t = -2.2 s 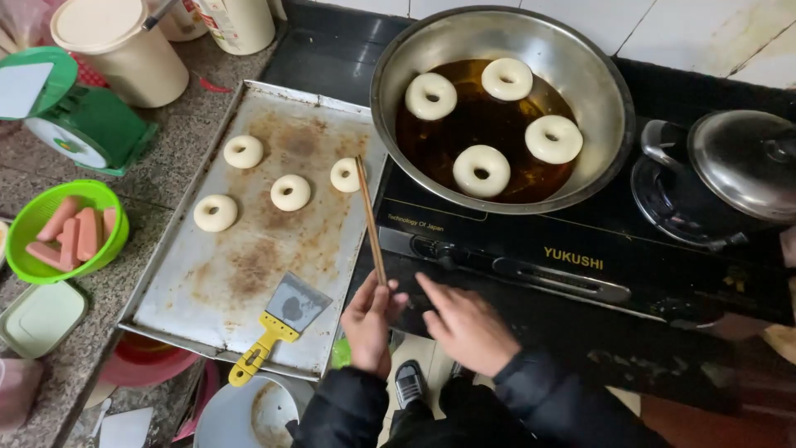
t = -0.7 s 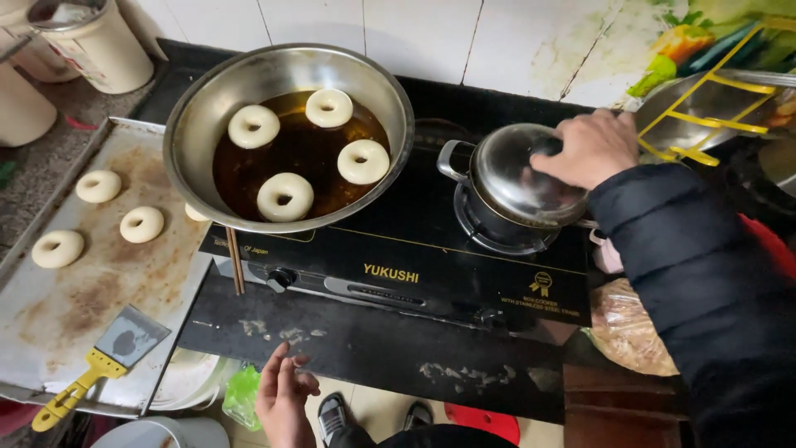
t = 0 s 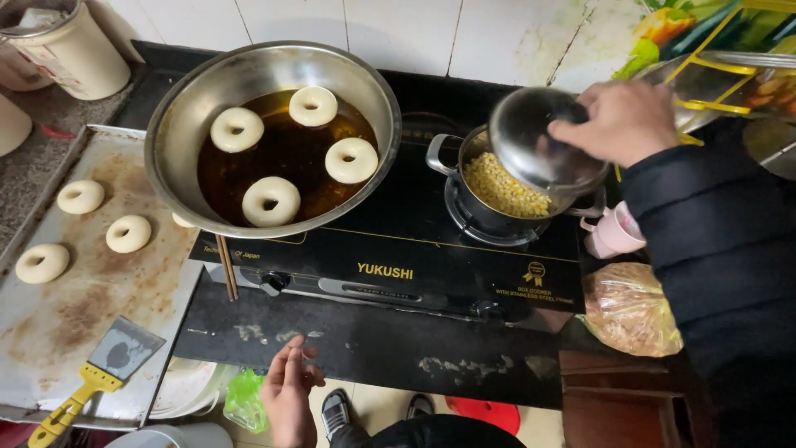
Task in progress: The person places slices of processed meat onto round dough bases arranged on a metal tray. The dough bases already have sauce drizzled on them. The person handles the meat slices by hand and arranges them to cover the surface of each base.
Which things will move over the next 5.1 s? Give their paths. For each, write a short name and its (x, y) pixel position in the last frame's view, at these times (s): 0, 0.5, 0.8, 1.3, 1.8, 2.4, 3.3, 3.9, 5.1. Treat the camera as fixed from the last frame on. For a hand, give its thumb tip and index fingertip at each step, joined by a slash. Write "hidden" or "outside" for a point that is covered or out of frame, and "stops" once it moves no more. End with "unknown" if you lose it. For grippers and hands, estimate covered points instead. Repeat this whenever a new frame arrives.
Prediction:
steel pot lid with black knob: (547, 139) (516, 168) (515, 167) (517, 180) hidden hidden hidden hidden hidden
left hand: (295, 352)/(302, 340) (292, 356)/(302, 345) (294, 362)/(304, 350) (286, 392)/(299, 378) outside unknown
right hand: (545, 124)/(575, 113) (511, 158)/(539, 144) (511, 155)/(539, 139) (402, 196)/(405, 158) outside unknown

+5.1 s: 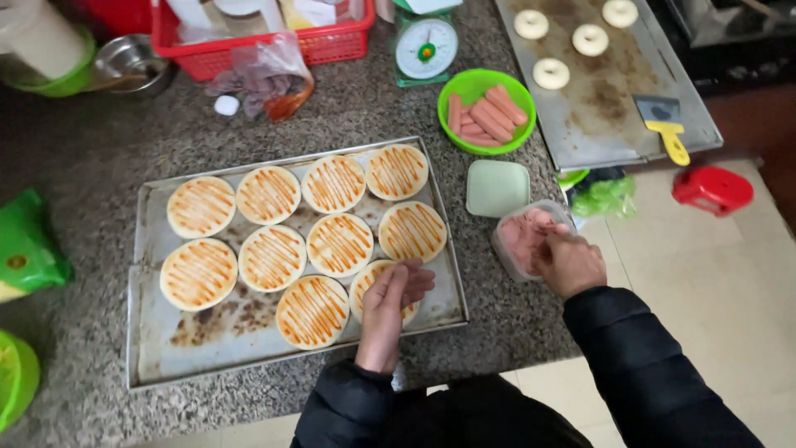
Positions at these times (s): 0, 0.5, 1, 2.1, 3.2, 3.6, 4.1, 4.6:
handful of pink meat slices: hidden (539, 237) (550, 240) (449, 232) (440, 242) (436, 237) (441, 228) (441, 226)
pink meat slice: hidden hidden hidden hidden hidden hidden (389, 206) (407, 202)
left hand: (401, 268)/(421, 264) (418, 262)/(436, 260) (456, 262)/(468, 257) (439, 226)/(437, 226) (431, 225)/(433, 226) (430, 230)/(425, 230) (398, 201)/(396, 211) (405, 202)/(400, 206)
right hand: (538, 257)/(548, 250) (525, 251)/(537, 242) (560, 226)/(556, 229) (443, 219)/(429, 218) (439, 236)/(428, 243) (434, 233)/(431, 238) (440, 232)/(428, 223) (443, 215)/(435, 223)

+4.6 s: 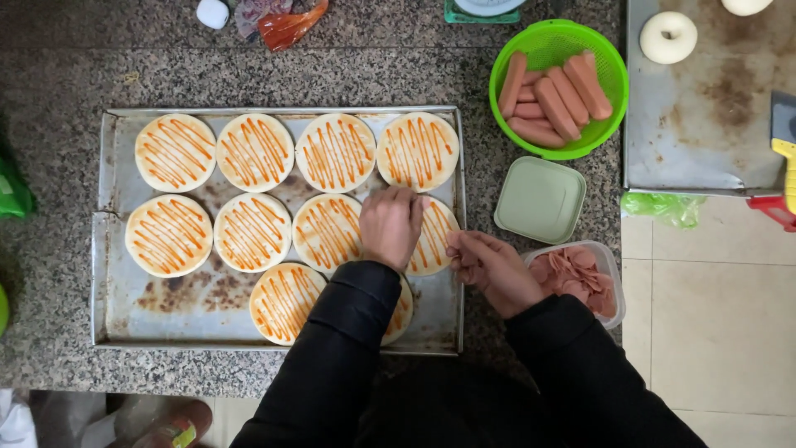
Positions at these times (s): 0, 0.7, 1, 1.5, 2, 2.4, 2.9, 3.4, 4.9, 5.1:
handful of pink meat slices: (456, 249) (449, 249) (458, 249) (459, 252) (456, 253) (452, 263) (453, 265) (460, 266) (463, 276) (466, 277)
pink meat slice: hidden hidden (412, 227) (419, 215) stops
pink meat slice: hidden hidden hidden hidden hidden (442, 253) (413, 231) (421, 227) stops
left hand: (420, 202)/(413, 204) (440, 241)/(437, 238) (416, 231)/(410, 237) (423, 217)/(417, 220) (421, 215)/(410, 220) (445, 258)/(439, 245) (422, 236)/(418, 238) (421, 231)/(409, 239) (420, 248)/(407, 255) (420, 247)/(407, 254)
right hand: (462, 236)/(450, 242) (458, 239)/(445, 243) (461, 234)/(450, 239) (465, 237)/(451, 244) (462, 237)/(447, 247) (449, 246)/(438, 260) (453, 258)/(444, 249) (465, 249)/(453, 250) (470, 258)/(451, 254) (476, 247)/(450, 251)

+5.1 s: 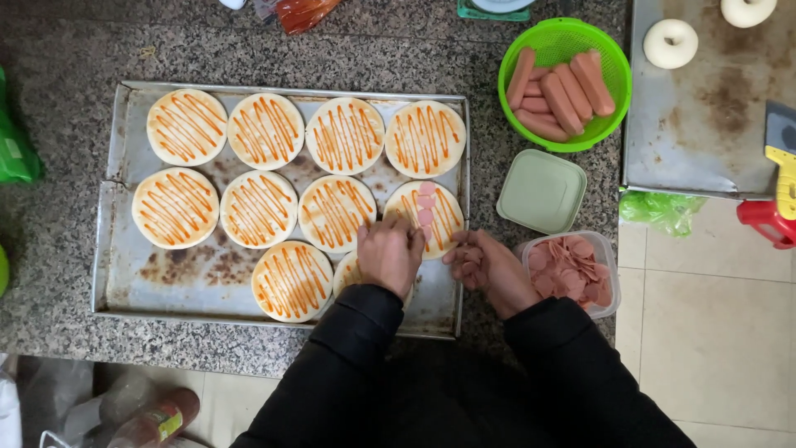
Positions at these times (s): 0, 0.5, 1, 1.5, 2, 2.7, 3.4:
handful of pink meat slices: (466, 263) (464, 273) (473, 268) (474, 268) (474, 270) (594, 296) hidden
pink meat slice: hidden (455, 263) (407, 242) (420, 247) stops
left hand: (422, 232)/(410, 237) (461, 265)/(460, 258) (411, 246)/(406, 244) (424, 250)/(412, 255) (408, 246)/(395, 252) (425, 272)/(415, 282) (302, 31)/(306, 14)
right hand: (477, 233)/(452, 237) (482, 224)/(447, 226) (470, 243)/(452, 240) (472, 246)/(452, 241) (476, 246)/(454, 243) (667, 269)/(584, 264) (538, 238)/(485, 228)

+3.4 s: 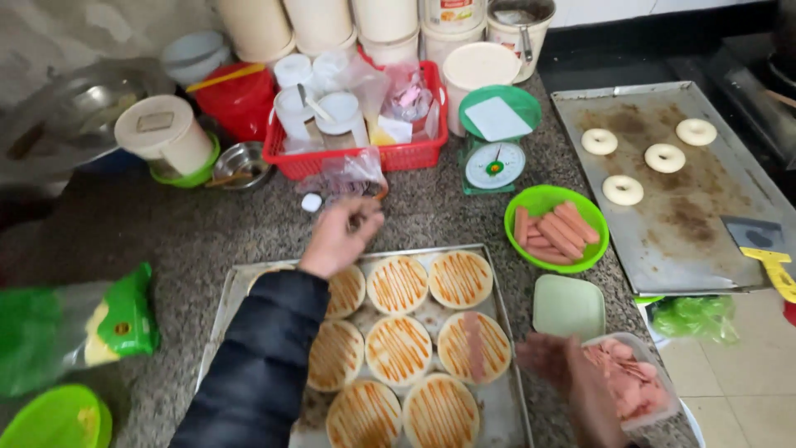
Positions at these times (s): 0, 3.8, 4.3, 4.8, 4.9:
clear piping bag with yellow sauce: hidden (448, 13) (746, 325) outside hidden
left hand: (380, 216)/(380, 207) outside outside unknown
right hand: (575, 337)/(529, 340) (567, 282)/(562, 266) (618, 392)/(645, 378) outside outside

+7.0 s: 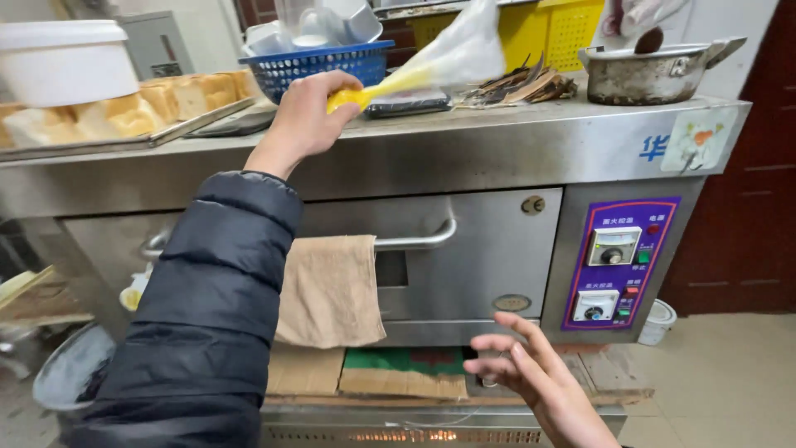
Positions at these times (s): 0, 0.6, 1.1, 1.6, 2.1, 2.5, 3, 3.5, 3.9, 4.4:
clear piping bag with yellow sauce: (420, 72) (411, 106) (417, 112) (417, 112) hidden hidden hidden hidden hidden hidden
left hand: (360, 106)/(362, 91) (348, 131)/(352, 107) (338, 156)/(336, 130) outside unknown
right hand: (516, 341)/(496, 319) (461, 353)/(446, 345) (483, 397)/(466, 391) outside unknown

